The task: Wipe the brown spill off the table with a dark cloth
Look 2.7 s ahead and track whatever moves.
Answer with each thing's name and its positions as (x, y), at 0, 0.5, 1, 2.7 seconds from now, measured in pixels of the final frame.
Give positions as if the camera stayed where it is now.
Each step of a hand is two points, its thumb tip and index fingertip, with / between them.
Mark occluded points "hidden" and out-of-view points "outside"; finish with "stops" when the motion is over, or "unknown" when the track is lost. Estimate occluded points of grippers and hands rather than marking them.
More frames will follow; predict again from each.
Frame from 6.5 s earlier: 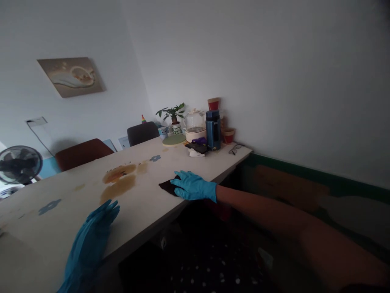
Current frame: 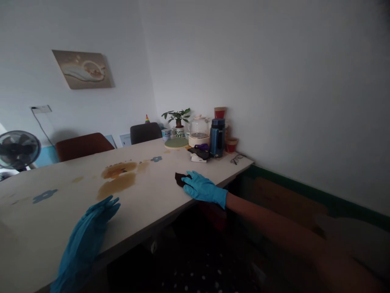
small dark cloth: (182, 179) (158, 171) hidden (168, 185)
left hand: (102, 223)/(114, 206) (100, 227)/(115, 206) (101, 223)/(115, 206) (169, 179)/(169, 180)
right hand: (183, 189)/(180, 180) (158, 175)/(157, 174) unknown

